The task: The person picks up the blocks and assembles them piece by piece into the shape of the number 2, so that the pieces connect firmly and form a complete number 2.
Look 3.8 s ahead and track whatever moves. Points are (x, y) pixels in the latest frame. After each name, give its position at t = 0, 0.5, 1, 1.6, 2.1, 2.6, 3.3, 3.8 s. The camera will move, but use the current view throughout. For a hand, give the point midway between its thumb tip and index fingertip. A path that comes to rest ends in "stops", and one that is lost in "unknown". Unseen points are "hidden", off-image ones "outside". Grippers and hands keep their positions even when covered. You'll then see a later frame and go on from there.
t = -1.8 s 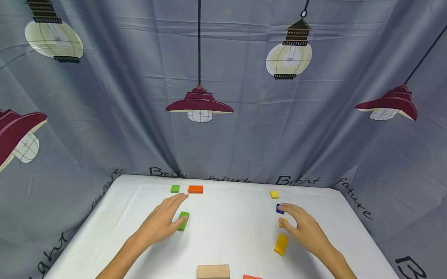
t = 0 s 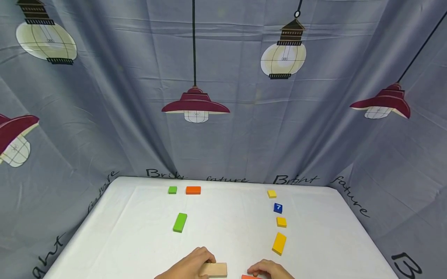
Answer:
natural wood rectangular block: (212, 270) (211, 251) stops
orange rectangular block: (251, 277) (251, 277) (252, 275) (240, 249) (236, 246) stops
left hand: (217, 274) (215, 253) stops
right hand: outside outside outside (241, 253) (237, 249) (233, 252) (228, 252) (228, 253)

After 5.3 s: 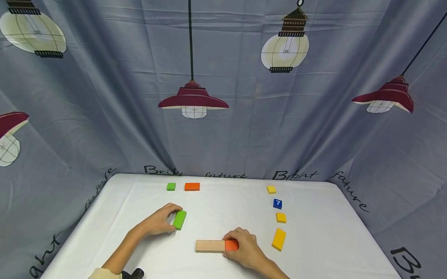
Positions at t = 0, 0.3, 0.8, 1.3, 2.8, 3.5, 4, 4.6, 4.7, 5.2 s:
green rectangular block: (180, 220) (185, 221) (201, 226) (209, 229) (213, 230) stops
left hand: (183, 221) (188, 221) (205, 226) (213, 230) (218, 231) (217, 230) (216, 244) stops
right hand: (226, 251) (226, 251) (226, 250) (226, 250) (227, 250) (227, 251) (227, 250) (229, 245) (234, 242) (271, 231)

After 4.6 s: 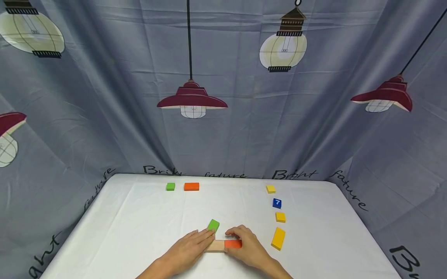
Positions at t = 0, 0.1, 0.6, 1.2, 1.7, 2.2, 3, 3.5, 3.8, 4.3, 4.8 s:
yellow rectangular block: (278, 238) (278, 238) (278, 238) (278, 238) (278, 237) (273, 232) (249, 218) (233, 214) (227, 215) stops
right hand: (228, 244) (233, 241) (270, 230) (282, 240) (281, 240) (277, 234) (252, 220) (236, 216) (231, 217) stops

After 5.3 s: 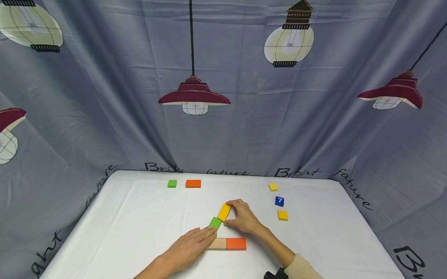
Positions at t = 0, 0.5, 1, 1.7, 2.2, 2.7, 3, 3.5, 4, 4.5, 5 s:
right hand: (229, 215) (228, 214) (227, 214) (227, 213) (232, 211) (256, 208) (273, 207) (286, 212) (287, 214) (288, 216) (282, 211)

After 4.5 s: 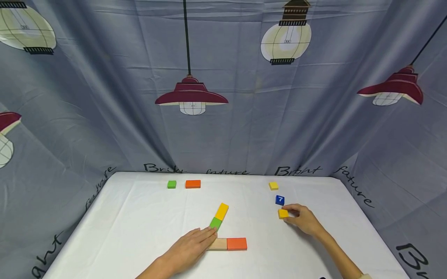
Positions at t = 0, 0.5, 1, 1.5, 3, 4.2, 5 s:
small yellow square block: (283, 214) (277, 209) (265, 201) (250, 196) (228, 196) stops
right hand: (288, 215) (283, 210) (270, 202) (255, 197) (232, 197) (232, 201) (232, 202)

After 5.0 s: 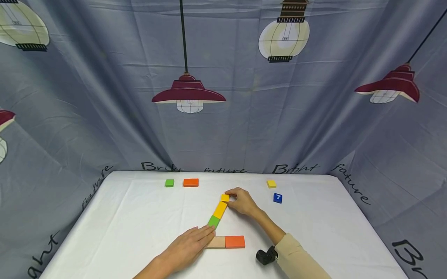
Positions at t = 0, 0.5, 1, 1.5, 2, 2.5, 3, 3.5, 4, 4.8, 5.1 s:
blue square block with a white 7: (278, 198) (278, 198) (278, 198) (278, 198) (278, 198) (278, 198) (278, 198) (278, 198) (278, 197) (265, 192) (258, 188)
right hand: (230, 200) (230, 200) (230, 199) (241, 194) (264, 190) (280, 193) (283, 198) (284, 198) (284, 199) (271, 192) (264, 188)

